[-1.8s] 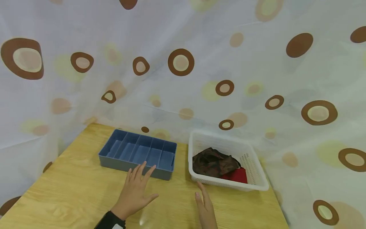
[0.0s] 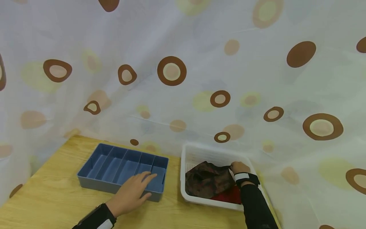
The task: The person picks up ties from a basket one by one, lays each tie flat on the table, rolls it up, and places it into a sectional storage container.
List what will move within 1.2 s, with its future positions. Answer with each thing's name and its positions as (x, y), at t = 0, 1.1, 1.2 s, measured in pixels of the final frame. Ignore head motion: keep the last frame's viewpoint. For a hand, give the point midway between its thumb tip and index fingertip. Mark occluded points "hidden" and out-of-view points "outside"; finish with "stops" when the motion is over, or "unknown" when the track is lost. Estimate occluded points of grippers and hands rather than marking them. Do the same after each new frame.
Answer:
black tie: (225, 168) (207, 134) (207, 134)
left hand: (161, 181) (184, 173) unknown
right hand: (233, 166) (247, 101) unknown

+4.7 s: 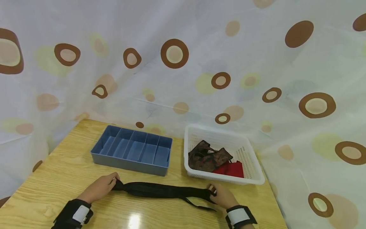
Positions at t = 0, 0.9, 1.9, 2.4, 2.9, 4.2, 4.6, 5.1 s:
black tie: (166, 191) (171, 187) (164, 190) (163, 189) (178, 192) (178, 191) (185, 191) (190, 192)
left hand: (126, 179) (132, 183) (124, 174) (128, 175) (138, 180) (145, 177) (154, 175) (166, 178)
right hand: (211, 190) (215, 186) (197, 195) (192, 184) (139, 182) (152, 184) (162, 183) (168, 184)

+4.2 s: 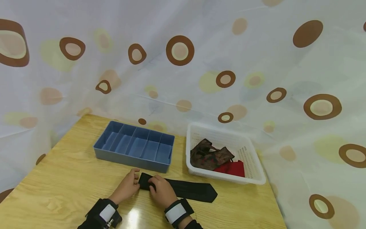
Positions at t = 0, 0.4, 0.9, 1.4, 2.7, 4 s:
black tie: (180, 189) (187, 189) (191, 190) (189, 187) (176, 181) (181, 182)
left hand: (146, 174) (156, 173) (167, 176) (165, 174) (175, 175) (180, 184)
right hand: (154, 181) (163, 181) (170, 182) (173, 181) (182, 177) (184, 180)

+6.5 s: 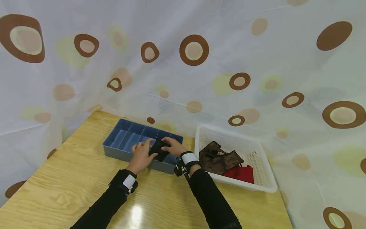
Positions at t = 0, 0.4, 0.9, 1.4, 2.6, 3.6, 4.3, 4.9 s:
brown patterned tie: (218, 160) (218, 160) (218, 160) (218, 160) (217, 160) (220, 142) (188, 158) (189, 164)
left hand: (162, 145) (163, 147) (164, 148) (163, 158) (175, 172) (187, 162) (173, 146) (177, 156)
right hand: (166, 143) (165, 143) (166, 144) (165, 146) (233, 152) (225, 122) (201, 156) (211, 154)

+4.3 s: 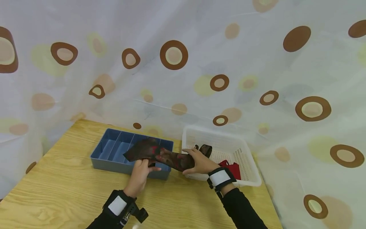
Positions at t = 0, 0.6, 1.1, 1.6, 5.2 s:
brown patterned tie: (173, 160) (176, 165) (204, 162) (189, 173) (155, 200)
left hand: (158, 148) (163, 159) (174, 191) (176, 165) unknown
right hand: (187, 157) (198, 155) (213, 127) (204, 140) (215, 201)

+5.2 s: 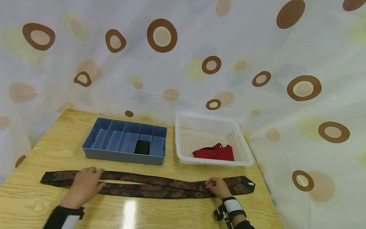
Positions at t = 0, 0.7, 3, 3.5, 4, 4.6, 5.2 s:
brown patterned tie: (152, 186) (153, 185) (171, 184) (171, 184) (170, 184) (191, 184) (190, 184)
right hand: (209, 184) (218, 182) unknown

